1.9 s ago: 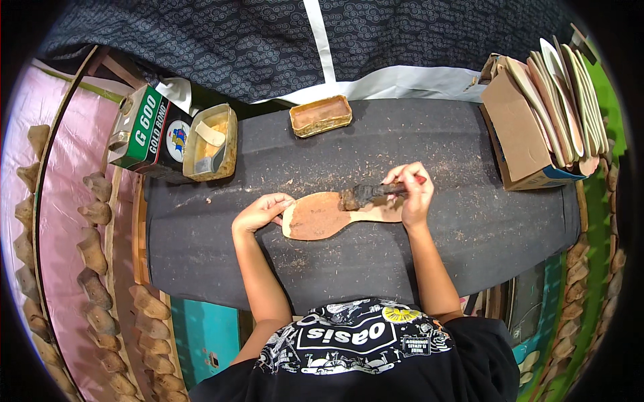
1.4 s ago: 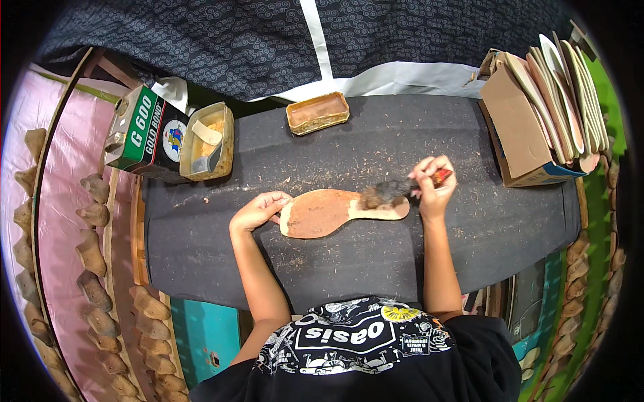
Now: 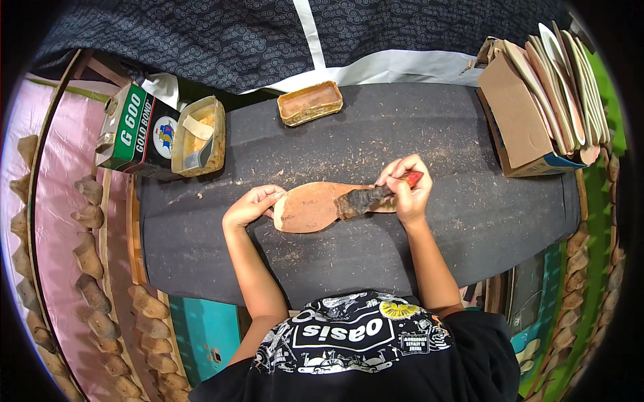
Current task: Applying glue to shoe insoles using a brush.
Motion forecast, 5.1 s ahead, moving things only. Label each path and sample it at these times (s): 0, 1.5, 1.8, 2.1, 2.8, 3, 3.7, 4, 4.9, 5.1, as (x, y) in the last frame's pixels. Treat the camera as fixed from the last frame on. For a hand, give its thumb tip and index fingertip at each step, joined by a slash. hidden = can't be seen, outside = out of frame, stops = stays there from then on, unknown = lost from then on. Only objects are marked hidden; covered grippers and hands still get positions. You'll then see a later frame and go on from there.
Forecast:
tan shoe insole: (331, 204) (336, 201) (332, 195) (318, 185) (316, 182) (317, 179) (321, 173) stops
glue brush with red-tipped handle: (375, 195) (408, 198) (405, 156) (348, 95) (371, 120) (393, 159) (415, 173) (384, 168) (389, 177) (411, 182)
left hand: (281, 193)/(288, 199) (281, 192)/(287, 198) (276, 186)/(285, 191) (262, 174)/(272, 177) (260, 168)/(268, 171) (260, 162)/(268, 164) (259, 156)/(266, 156) stops
right hand: (395, 177)/(403, 174) (419, 183)/(424, 185) (439, 140)/(443, 140) (381, 97)/(371, 93) (418, 119)/(406, 115) (440, 146)/(429, 143) (455, 156)/(446, 156) (433, 155)/(423, 156) (431, 163)/(422, 165) (451, 164)/(442, 166)

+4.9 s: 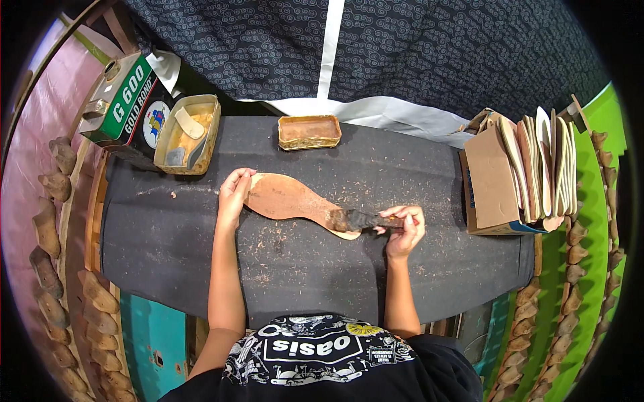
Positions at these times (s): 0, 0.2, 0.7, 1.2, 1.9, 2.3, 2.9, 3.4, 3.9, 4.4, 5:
glue brush with red-tipped handle: (370, 220) (389, 228) (379, 234) (365, 233) (388, 238) (370, 231) (374, 225) (387, 224) (376, 220) (396, 221) (396, 217)
right hand: (412, 215)/(402, 214) (429, 219)/(420, 219) (420, 228)/(409, 228) (405, 226)/(396, 225) (427, 226)/(414, 227) (416, 221)/(406, 220) (419, 210)/(409, 212) (412, 211)/(416, 207) (404, 208)/(408, 205) (422, 208)/(425, 205) (422, 209)/(423, 205)

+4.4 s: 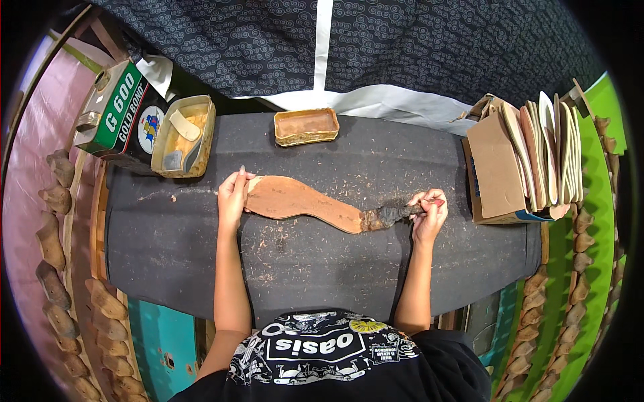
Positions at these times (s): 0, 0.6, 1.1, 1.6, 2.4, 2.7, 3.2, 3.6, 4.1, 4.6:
glue brush with red-tipped handle: (399, 213) (399, 209) (399, 210) (402, 213) (402, 212) (401, 212) (402, 216) (402, 214) (402, 215) (398, 180)
right hand: (425, 199)/(428, 196) (425, 200)/(427, 197) (424, 199)/(426, 196) (429, 201)/(430, 197) (429, 199)/(431, 197) (428, 200)/(430, 197) (429, 202)/(430, 199) (430, 201)/(432, 199) (429, 202)/(431, 200) (438, 186)/(428, 183)

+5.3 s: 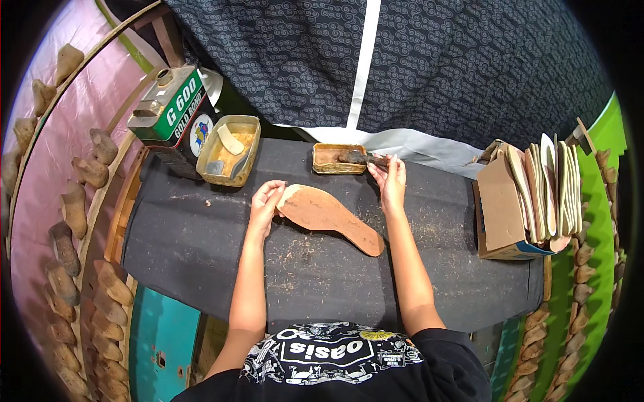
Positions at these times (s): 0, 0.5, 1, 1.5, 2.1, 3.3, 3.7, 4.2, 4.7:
tan shoe insole: (331, 216) (335, 218) (305, 287) outside outside outside outside outside outside
left hand: (282, 188)/(284, 185) (283, 189)/(282, 183) (252, 229)/(248, 220) (187, 389)/(180, 381) outside outside outside (242, 368)/(232, 360) (390, 320)/(389, 303)
right hand: (397, 157)/(388, 157) (416, 161)/(417, 158) (337, 202)/(331, 198) (197, 380)/(198, 370) outside (228, 378)/(225, 373) (253, 381)/(253, 378) (259, 360)/(253, 355) (424, 318)/(424, 308)

